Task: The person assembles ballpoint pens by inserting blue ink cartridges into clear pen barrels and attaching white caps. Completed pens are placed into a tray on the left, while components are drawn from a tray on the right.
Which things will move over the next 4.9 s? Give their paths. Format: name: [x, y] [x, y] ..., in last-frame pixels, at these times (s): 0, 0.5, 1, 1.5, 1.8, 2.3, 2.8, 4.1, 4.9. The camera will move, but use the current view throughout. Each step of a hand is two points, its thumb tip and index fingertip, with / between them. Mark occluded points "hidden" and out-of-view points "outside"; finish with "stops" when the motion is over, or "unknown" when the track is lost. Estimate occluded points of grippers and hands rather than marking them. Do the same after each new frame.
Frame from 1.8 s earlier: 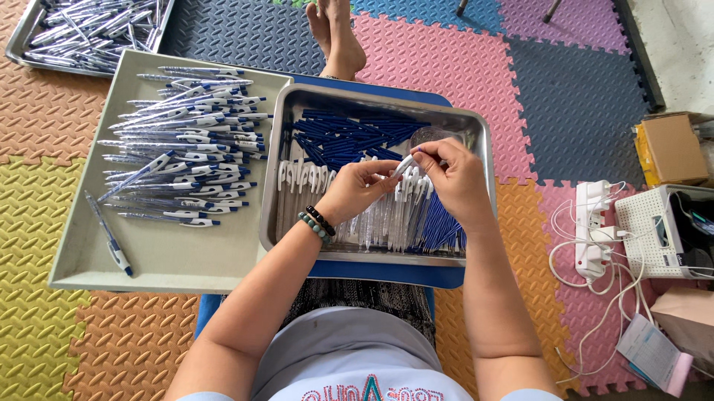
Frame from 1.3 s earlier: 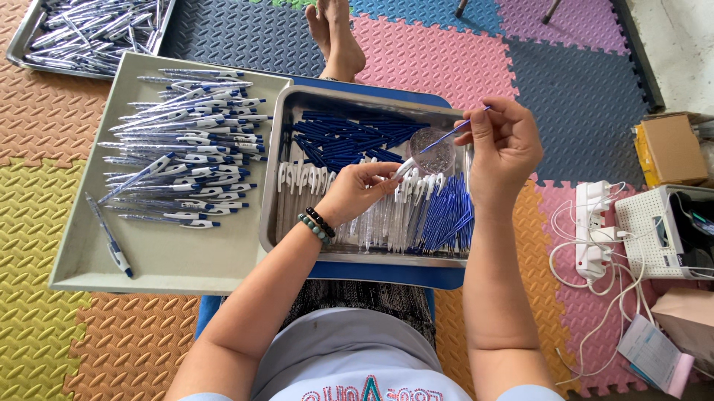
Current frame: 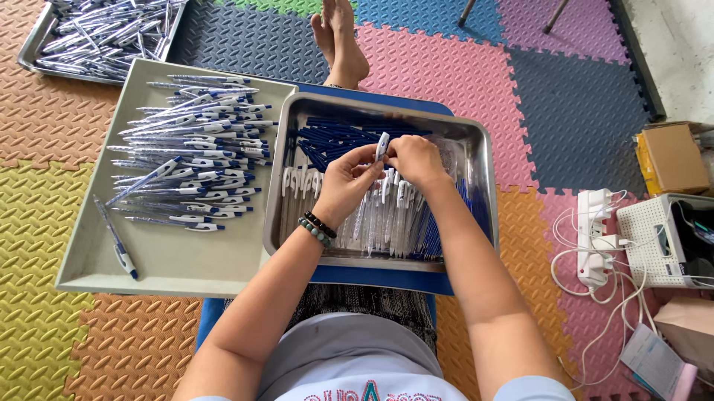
clear pen barrel with white clip: [377, 159] [385, 164] [392, 164] [392, 165] [396, 172] [394, 170] [395, 170] [393, 168] [391, 166]
dark blue pen plunger: hidden [416, 131] [423, 131] [420, 140] [419, 151] [418, 132] [420, 131] [409, 133] [405, 139]
left hand: [383, 163]/[380, 145] [387, 170]/[385, 144] [392, 172]/[391, 152] [391, 171]/[390, 152] [392, 177]/[398, 161] [394, 175]/[395, 156] [394, 175]/[396, 156] [394, 172]/[398, 154] [392, 169]/[395, 153]
right hand: [390, 160]/[389, 158] [413, 127]/[419, 110] [432, 119]/[433, 110] [413, 145]/[418, 138] [417, 150]/[417, 143] [417, 123]/[429, 104] [419, 120]/[430, 108] [411, 126]/[408, 116] [410, 131]/[408, 128]

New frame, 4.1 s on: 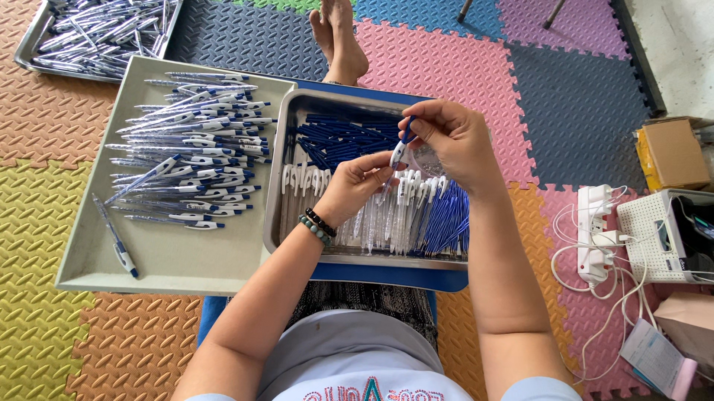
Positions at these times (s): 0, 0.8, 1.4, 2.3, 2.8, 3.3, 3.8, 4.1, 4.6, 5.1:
clear pen barrel with white clip: [393, 165] [391, 163] [390, 163] [383, 154] [188, 127] [132, 165] stops
dark blue pen plunger: [408, 129] [405, 135] [405, 140] [400, 128] [267, 132] [156, 136] stops
clear pen barrel with white clip: hidden hidden hidden hidden hidden hidden [384, 188] [378, 170] [378, 167] [385, 168]
left hand: [394, 168]/[398, 150] [392, 166]/[394, 150] [390, 168]/[393, 152] [384, 162]/[385, 139] [191, 135]/[190, 121] [397, 196]/[386, 182] [393, 191]/[393, 174] [378, 172]/[379, 152] [378, 170]/[380, 154] [385, 171]/[388, 159]
right hand: [410, 122]/[408, 112] [409, 127]/[408, 124] [404, 136]/[405, 135] [418, 126]/[417, 120] [433, 165]/[433, 161] [429, 198]/[440, 200] [437, 194]/[442, 192] [446, 168]/[448, 162] [429, 158]/[430, 155] [440, 140]/[445, 132]

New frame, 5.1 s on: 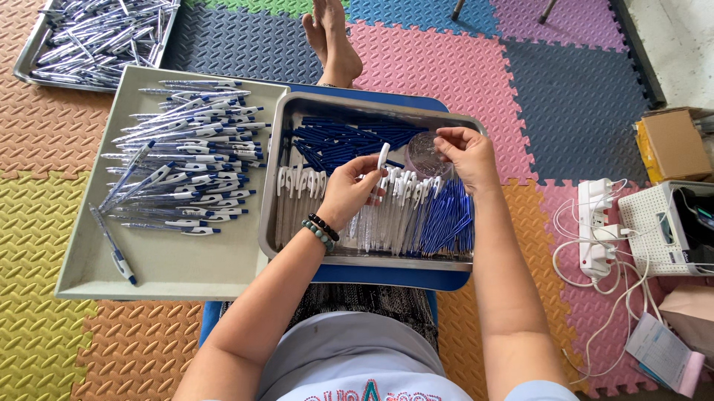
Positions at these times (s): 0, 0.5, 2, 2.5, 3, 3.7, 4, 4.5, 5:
clear pen barrel with white clip: [379, 169] [381, 171] [388, 169] [389, 171] [388, 171] [381, 167] [375, 162] stops
thin blue ink cartridge: hidden hidden hidden [434, 217] [431, 109] [403, 117] [383, 131] hidden hidden
left hand: [380, 172]/[383, 160] [380, 175]/[384, 162] [388, 174]/[392, 156] [387, 177]/[392, 159] [389, 175]/[392, 162] [382, 170]/[380, 156] [377, 166]/[375, 151] [370, 162]/[368, 146] [372, 163]/[369, 148]
right hand: [434, 140]/[439, 131] [439, 137]/[445, 127] [434, 197]/[441, 200] [437, 198]/[439, 197] [438, 98]/[455, 82] [403, 110]/[415, 93] [387, 120]/[385, 124] [385, 159]/[388, 158] [395, 123]/[398, 123]

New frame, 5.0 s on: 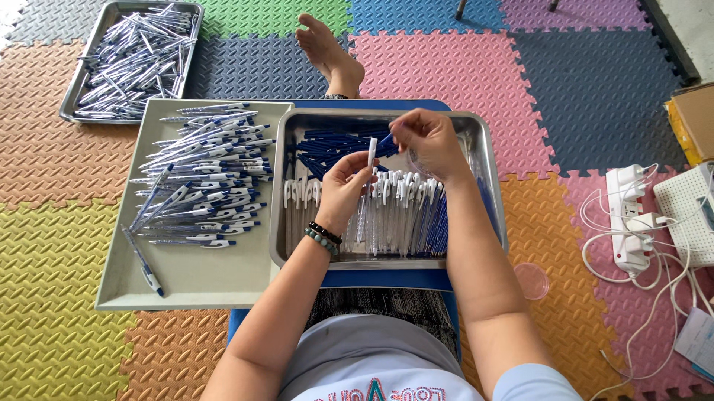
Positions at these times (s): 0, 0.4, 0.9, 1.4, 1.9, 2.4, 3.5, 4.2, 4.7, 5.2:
clear pen barrel with white clip: [370, 165] [375, 167] [377, 167] [377, 166] [374, 166] [373, 166] [251, 136] [187, 163] stops
small metal spring: hidden hidden hidden hidden hidden hidden hidden hidden [434, 145] [396, 140]
left hand: [372, 167]/[368, 153] [376, 171]/[375, 155] [378, 171]/[378, 156] [378, 171]/[379, 156] [377, 168]/[377, 154] [376, 168]/[377, 155] [256, 145]/[257, 131] [378, 199]/[367, 189] [381, 208]/[370, 185] [369, 204]/[369, 180]
right hand: [389, 127]/[393, 126] [395, 115]/[396, 114] [392, 120]/[394, 108] [390, 126]/[385, 114] [388, 125]/[386, 121] [384, 133]/[384, 133] [386, 153]/[384, 149] [429, 161]/[429, 150] [437, 151]/[434, 143] [395, 145]/[396, 133]

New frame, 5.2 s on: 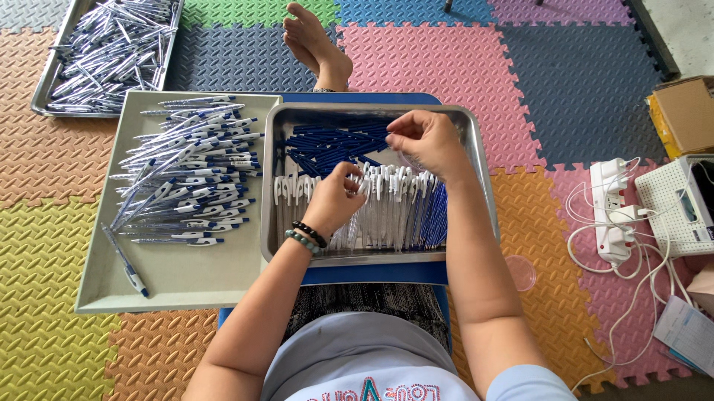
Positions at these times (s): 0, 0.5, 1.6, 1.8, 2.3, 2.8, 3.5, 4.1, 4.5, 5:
clear pen barrel with white clip: [355, 192] [367, 176] [361, 168] [360, 168] [379, 184] [381, 184] [366, 174] [353, 164] [346, 162] [351, 165]
small metal spring: [387, 135] [374, 154] hidden hidden hidden hidden hidden hidden hidden hidden
thin blue ink cartridge: hidden hidden hidden [443, 208] [426, 140] [404, 145] [374, 151] hidden hidden hidden
left hand: [361, 200]/[360, 176] [375, 178]/[367, 159] [360, 160]/[360, 138] [365, 165]/[361, 140] [381, 184]/[388, 164] [380, 186]/[389, 166] [370, 174]/[370, 144] [356, 161]/[346, 132] [347, 157]/[339, 136] [352, 161]/[350, 142]
right hand: [387, 140]/[387, 127] [369, 151]/[376, 141] [444, 195]/[454, 204] [440, 194]/[444, 197] [446, 115]/[458, 107] [408, 129]/[419, 116] [409, 126]/[414, 123] [381, 142]/[381, 140] [373, 162]/[373, 160] [373, 133]/[370, 129]

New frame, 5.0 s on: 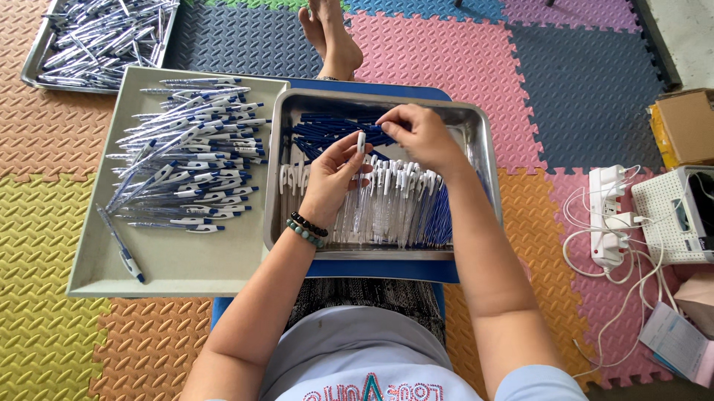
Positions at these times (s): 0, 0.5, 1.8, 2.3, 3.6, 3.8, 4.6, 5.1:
clear pen barrel with white clip: [360, 156] [372, 163] [378, 167] [376, 168] [179, 140] [164, 163] stops
dark blue pen plunger: [376, 126] [392, 138] [387, 138] [384, 143] hidden hidden hidden hidden
left hand: [361, 152]/[359, 133] [375, 165]/[375, 143] [378, 169]/[383, 148] [378, 167]/[382, 148] [218, 138]/[213, 119] [327, 163]/[327, 160] [362, 194]/[340, 189] [350, 187]/[344, 177]
right hand: [384, 125]/[381, 120] [389, 138]/[391, 131] [383, 141]/[386, 126] [380, 144]/[382, 142] [437, 129]/[439, 123] [434, 146]/[432, 141] [432, 146]/[428, 139] [434, 151]/[434, 145]

